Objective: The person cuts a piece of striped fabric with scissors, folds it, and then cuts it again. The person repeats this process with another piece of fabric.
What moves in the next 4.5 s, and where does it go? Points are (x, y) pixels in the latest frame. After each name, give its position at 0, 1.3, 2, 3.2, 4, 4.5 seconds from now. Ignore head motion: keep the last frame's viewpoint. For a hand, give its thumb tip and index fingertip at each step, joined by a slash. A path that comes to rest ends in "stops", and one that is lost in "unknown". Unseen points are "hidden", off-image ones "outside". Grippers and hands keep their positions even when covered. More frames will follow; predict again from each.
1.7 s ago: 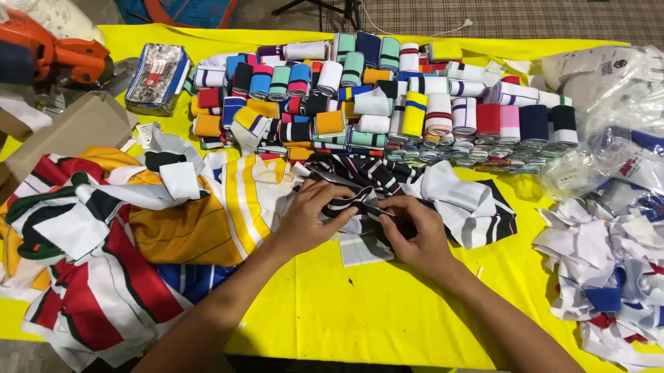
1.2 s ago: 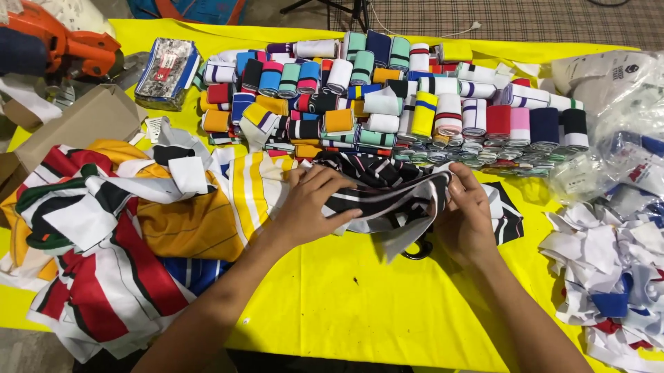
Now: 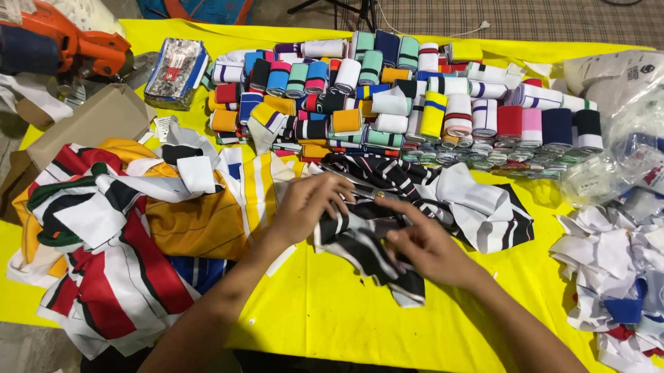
black fabric strip with white stripes: (368, 247) (320, 239) (368, 259) stops
yellow and white fabric strip with purple stripe: hidden (308, 203) (395, 197) (388, 196) (372, 200) (357, 219)
white fabric piece with yellow stripes: (259, 197) (246, 222) stops
left hand: (329, 181)/(351, 187) (308, 199)/(303, 195) (352, 213)/(347, 209) (358, 207)/(352, 191) (366, 219)/(345, 229) (344, 195)/(349, 185)
right hand: (392, 236)/(377, 197) (325, 235)/(324, 228) (455, 192)/(447, 168) (442, 190)/(434, 201) (421, 205)/(404, 224) (363, 244)/(355, 259)

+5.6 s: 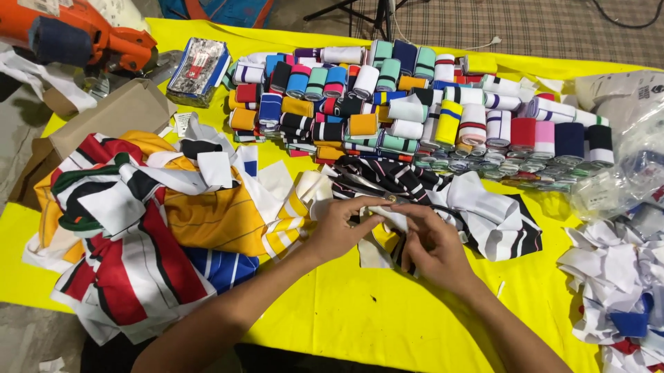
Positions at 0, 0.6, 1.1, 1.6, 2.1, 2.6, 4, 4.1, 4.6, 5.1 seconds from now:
left hand: (380, 216)/(390, 200) (378, 210)/(395, 193) (384, 235)/(381, 172) (383, 221)/(378, 171) (383, 217)/(374, 170) (380, 214)/(373, 178) (382, 217)/(386, 185) (385, 219)/(391, 185) (382, 210)/(391, 200) (383, 209)/(391, 202)
right hand: (410, 238)/(397, 208) (411, 215)/(415, 226) (398, 216)/(398, 214) (388, 225)/(392, 218) (392, 218)/(395, 214) (396, 219)/(400, 217) (398, 212)/(403, 216) (400, 212)/(402, 221) (397, 213)/(391, 233) (398, 212)/(388, 231)

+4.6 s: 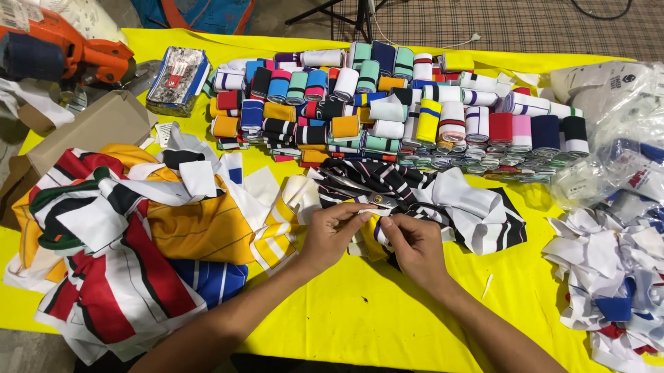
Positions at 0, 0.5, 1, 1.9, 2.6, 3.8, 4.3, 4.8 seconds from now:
yellow and white fabric strip with purple stripe: (373, 230) (373, 231) (370, 222) (368, 198) (356, 194) (385, 210) (396, 228) (390, 249)
left hand: (368, 214)/(376, 204) (369, 214)/(377, 206) (365, 205)/(369, 208) (305, 171)/(311, 171) (286, 171)/(280, 161) (356, 224)/(358, 195) (376, 296)/(393, 278) (375, 218)/(374, 182)
right hand: (383, 217)/(378, 237) (383, 216)/(375, 235) (367, 237)/(378, 249) (418, 204)/(436, 230) (420, 200)/(438, 197) (418, 207)/(443, 163) (386, 177)/(391, 144) (387, 204)/(385, 185)

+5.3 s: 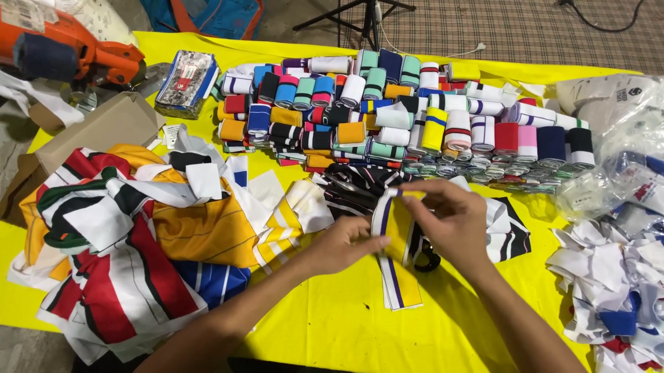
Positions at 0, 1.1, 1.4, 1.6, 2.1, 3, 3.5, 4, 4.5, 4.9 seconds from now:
yellow and white fabric strip with purple stripe: (396, 247) (378, 246) (376, 253) (375, 254) (373, 231) (365, 235) (365, 240) (366, 255) stops
left hand: (387, 242)/(393, 244) (367, 216)/(361, 188) (374, 214)/(380, 203) (370, 212)/(375, 206) (347, 182)/(346, 178) (347, 169)/(346, 163) (353, 173)/(356, 170) (372, 194)/(376, 190) (378, 205)/(376, 180) (368, 203)/(371, 190)
right hand: (400, 198)/(398, 185) (394, 200)/(392, 189) (383, 212)/(381, 205) (383, 211)/(379, 204) (377, 224)/(381, 217) (374, 281)/(383, 283) (385, 251)/(389, 268) (385, 215)/(387, 190) (394, 201)/(390, 192) (382, 211)/(388, 188)

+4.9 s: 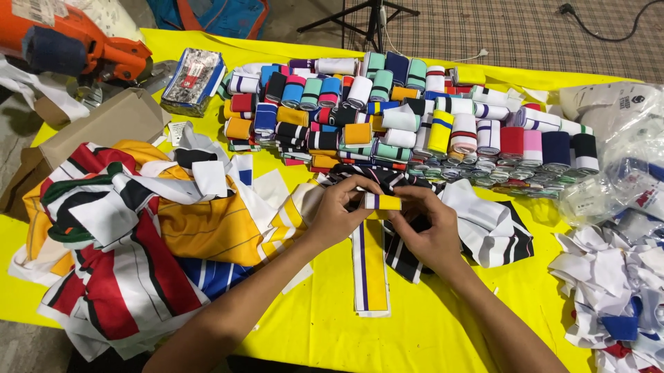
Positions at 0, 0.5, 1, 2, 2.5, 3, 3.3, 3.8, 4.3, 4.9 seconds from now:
yellow and white fabric strip with purple stripe: (370, 254) (373, 202) (366, 189) (377, 256) (377, 254) (375, 256) stops
left hand: (375, 204)/(379, 191) (350, 170)/(340, 163) (326, 172)/(308, 148) (392, 222)/(375, 184) (378, 201)/(373, 197) (373, 201)/(376, 196) (370, 199)/(375, 198) (371, 201)/(375, 210) (372, 203)/(376, 208) (371, 211)/(374, 204)
right hand: (389, 212)/(395, 190) (401, 223)/(402, 214) (426, 203)/(426, 197) (377, 224)/(376, 176) (389, 211)/(399, 179) (389, 204)/(389, 201) (394, 200)/(390, 197) (392, 204)/(386, 200) (392, 203)/(385, 198) (394, 209)/(387, 203)

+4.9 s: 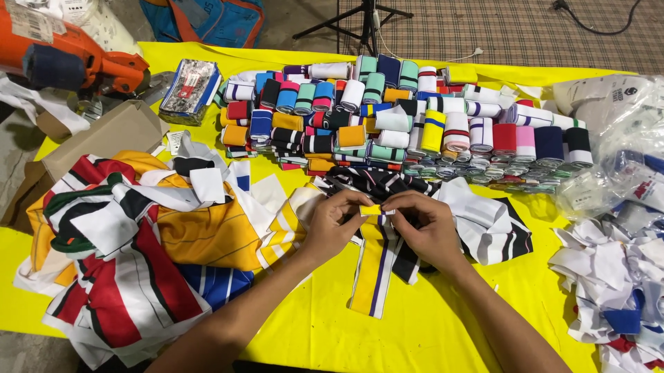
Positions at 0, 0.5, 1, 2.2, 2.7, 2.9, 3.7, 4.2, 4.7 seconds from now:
left hand: (368, 212)/(370, 206) (370, 215)/(372, 206) (369, 207)/(371, 190) (371, 209)/(375, 198) (370, 208)/(375, 198) (368, 208)/(375, 199) (371, 211)/(371, 192) (374, 208)/(377, 197) (372, 206)/(378, 196)

